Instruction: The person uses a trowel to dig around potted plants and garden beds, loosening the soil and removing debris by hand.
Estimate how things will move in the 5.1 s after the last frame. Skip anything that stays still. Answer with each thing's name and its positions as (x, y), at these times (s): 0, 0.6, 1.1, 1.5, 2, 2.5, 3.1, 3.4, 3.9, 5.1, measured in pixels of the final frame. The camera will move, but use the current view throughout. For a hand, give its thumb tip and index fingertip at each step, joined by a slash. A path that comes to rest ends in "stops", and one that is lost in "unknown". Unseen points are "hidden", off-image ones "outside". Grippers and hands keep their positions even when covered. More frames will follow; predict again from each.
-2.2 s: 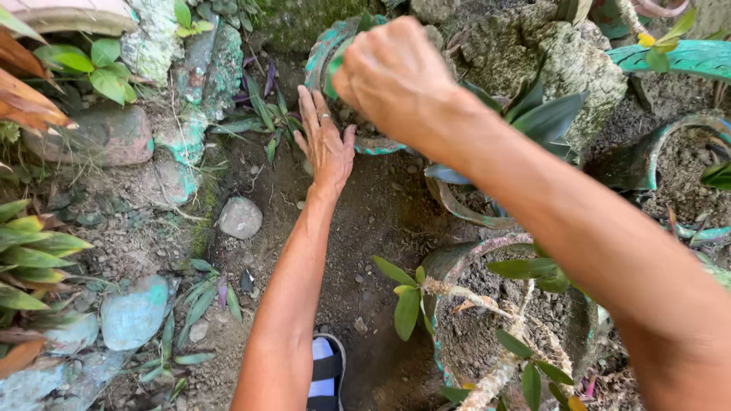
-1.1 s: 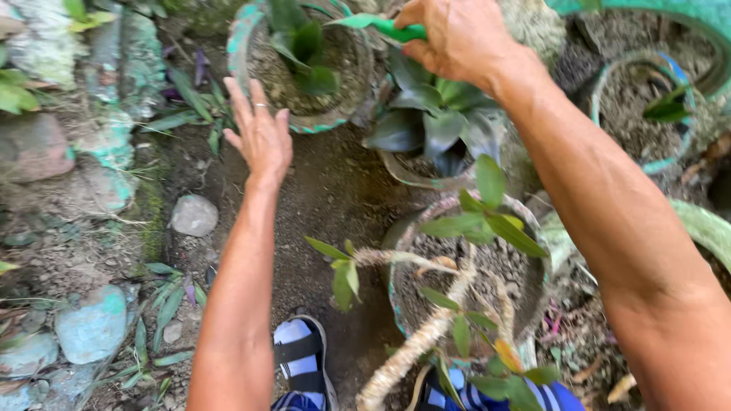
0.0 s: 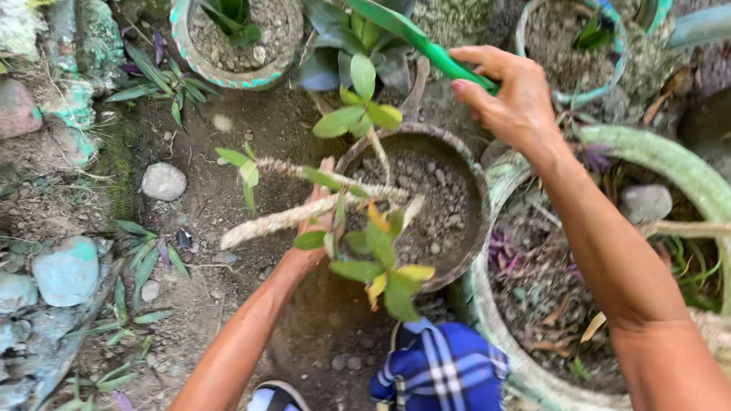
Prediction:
green garden trowel: (411, 34) (505, 288) (412, 290) (447, 266) (460, 212) (448, 190) (468, 233) (443, 277) (381, 271) (440, 279)
left hand: (339, 212)/(333, 173) (352, 197)/(354, 163) (354, 199)/(359, 171) (364, 208)/(372, 182) (370, 218)/(368, 194) (368, 218)/(367, 200) (371, 236)/(374, 220) (346, 215)/(331, 194) (335, 206)/(326, 184) (331, 208)/(328, 192)
right hand: (453, 90)/(450, 56) (535, 354)/(542, 314) (428, 338)/(427, 311) (476, 311)/(463, 289) (481, 249)/(478, 230) (486, 224)/(472, 197) (498, 277)/(492, 253) (507, 326)/(467, 293) (427, 304)/(411, 275) (510, 310)/(459, 286)

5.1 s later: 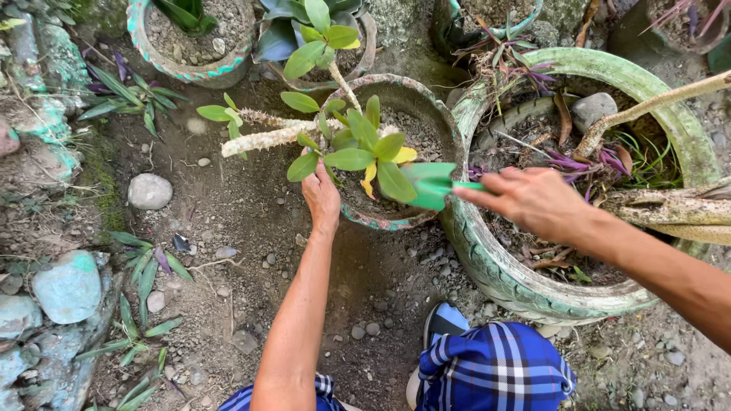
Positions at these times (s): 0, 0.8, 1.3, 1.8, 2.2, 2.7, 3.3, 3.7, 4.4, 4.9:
green garden trowel: (434, 185) (402, 99) (420, 118) (309, 91) (224, 253) (208, 238) (193, 244) (193, 237) (214, 256) (198, 280)
dry brown leaf: hidden (406, 140) (430, 202) (370, 290) stops
left hand: (318, 158)/(312, 149) (408, 183)/(394, 152) (400, 209)/(415, 202) (279, 307)/(275, 292) (176, 290)/(158, 279) (175, 258)/(154, 260) (165, 259)/(148, 261) (164, 258)/(157, 260) (165, 245)/(165, 244) (161, 248)/(161, 248)
right hand: (503, 193)/(453, 185) (451, 114)/(426, 98) (478, 136)/(445, 115) (416, 172)/(369, 109) (250, 270)/(245, 247) (230, 259)/(225, 239) (227, 268)/(211, 243) (228, 258)/(207, 235) (269, 267)/(236, 255) (252, 295)/(217, 282)

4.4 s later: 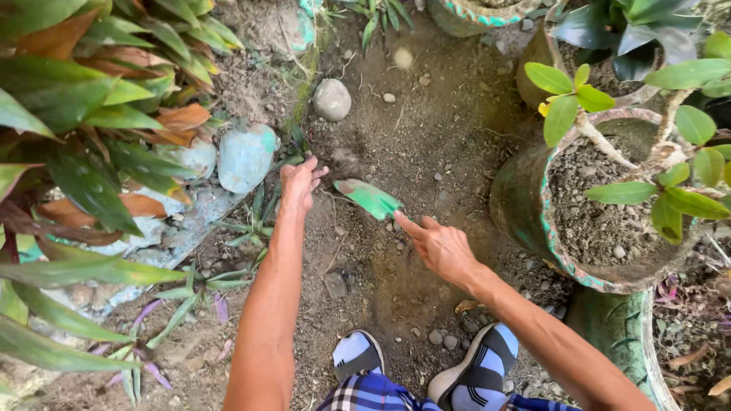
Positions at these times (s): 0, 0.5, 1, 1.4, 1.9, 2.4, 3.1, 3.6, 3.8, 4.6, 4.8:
green garden trowel: (376, 202) (352, 217) (336, 220) (359, 211) (394, 178) (390, 160) (391, 143) (432, 116) (435, 58) (422, 28) (418, 20)
left hand: (315, 159)/(314, 158) (313, 161)/(311, 160) (307, 159)/(301, 151) (306, 159)/(301, 149) (331, 171)/(306, 144) (345, 148)/(341, 118) (335, 113)/(347, 75) (336, 108)/(345, 72) (334, 112)/(342, 75) (338, 107)/(345, 74) (337, 112)/(343, 80)
right hand: (423, 243)/(399, 214) (391, 259)/(371, 230) (378, 269)/(359, 237) (387, 256)/(378, 221) (401, 221)/(404, 192) (390, 198)/(397, 172) (401, 193)/(405, 165) (438, 181)/(446, 153) (434, 102)/(443, 76) (421, 69)/(435, 37) (431, 72)/(441, 40)

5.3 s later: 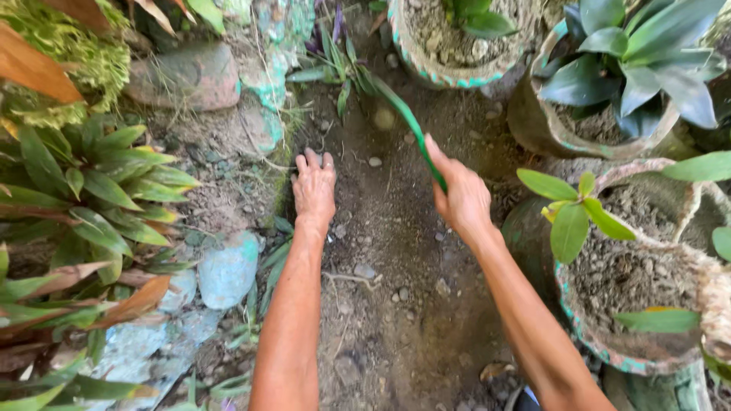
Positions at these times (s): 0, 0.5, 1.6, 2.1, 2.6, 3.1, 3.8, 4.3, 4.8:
green garden trowel: (403, 110) (395, 155) (381, 144) (401, 118) (396, 87) (404, 90) (404, 108) (395, 140) (383, 164)
left hand: (320, 187)/(323, 156) (320, 188)/(325, 155) (320, 190)/(325, 158) (372, 135)/(359, 131) (391, 126)/(383, 119) (424, 141)/(413, 122) (409, 139)/(408, 133) (406, 163)/(411, 159) (394, 196)/(383, 184)
right hand: (440, 184)/(432, 141) (434, 214)/(421, 180) (414, 191)/(389, 162) (407, 144)/(406, 122) (409, 127)/(404, 98) (412, 128)/(419, 93) (411, 138)/(416, 118) (404, 167)/(397, 148) (396, 199)/(392, 176)

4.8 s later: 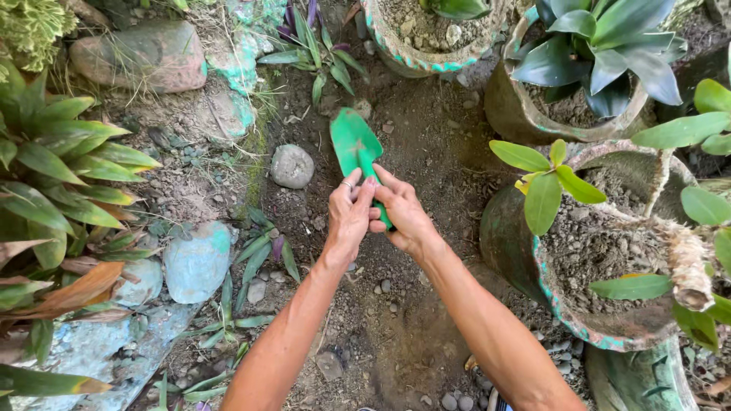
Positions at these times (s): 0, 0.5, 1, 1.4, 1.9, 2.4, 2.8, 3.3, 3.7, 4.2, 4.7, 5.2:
green garden trowel: (359, 148) (340, 138) (356, 109) (329, 5) (327, 17) (332, 28) (329, 24) (360, 99) (374, 293) (347, 329) (373, 267) (320, 219)
left hand: (370, 181)/(360, 171) (355, 158)/(347, 152) (317, 174)/(299, 131) (307, 169)/(309, 134) (308, 164)/(309, 137) (308, 168)/(311, 143) (307, 173)/(311, 149) (306, 168)/(310, 142) (341, 295)/(338, 280) (303, 321)/(284, 316) (307, 301)/(294, 290) (306, 294)/(287, 283)
right hand: (372, 183)/(369, 161) (353, 160)/(342, 147) (384, 153)/(383, 127) (363, 21)/(365, 31) (367, 35)/(367, 38) (374, 23)/(369, 29) (372, 51)/(373, 54) (397, 166)/(398, 131) (430, 321)/(421, 312) (398, 356)/(376, 325) (419, 299)/(401, 266) (380, 246)/(348, 223)

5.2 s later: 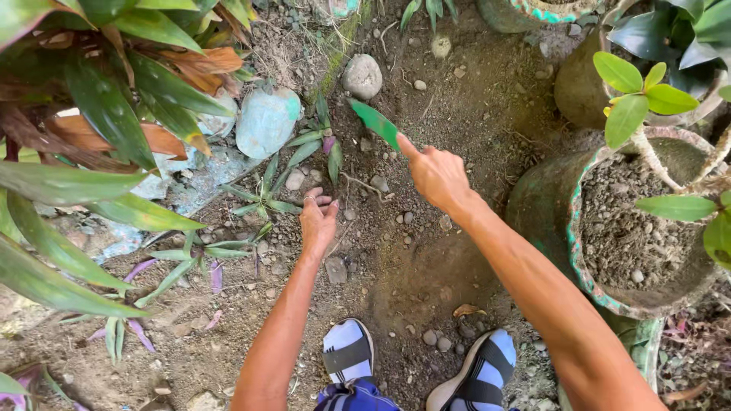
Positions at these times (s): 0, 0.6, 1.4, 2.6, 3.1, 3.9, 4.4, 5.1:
green garden trowel: (380, 126) (350, 229) (343, 209) (330, 266) (315, 265) (355, 258) (371, 243) (316, 199)
small pale oval stone: (295, 179) (295, 179) (295, 179) (295, 179) (295, 179) (285, 191) (338, 271) (344, 299)
left hand: (335, 202)/(320, 189) (287, 242)/(283, 237) (300, 221)/(284, 208) (268, 261)/(264, 247) (274, 248)/(262, 233) (296, 194)/(289, 185) (334, 252)/(325, 253) (274, 202)/(259, 188)
right hand: (425, 168)/(404, 138) (390, 259)/(373, 232) (388, 227)/(366, 204) (366, 296)/(354, 270) (349, 297)/(339, 268) (388, 302)/(383, 271) (405, 289)/(399, 256) (351, 237)/(332, 210)

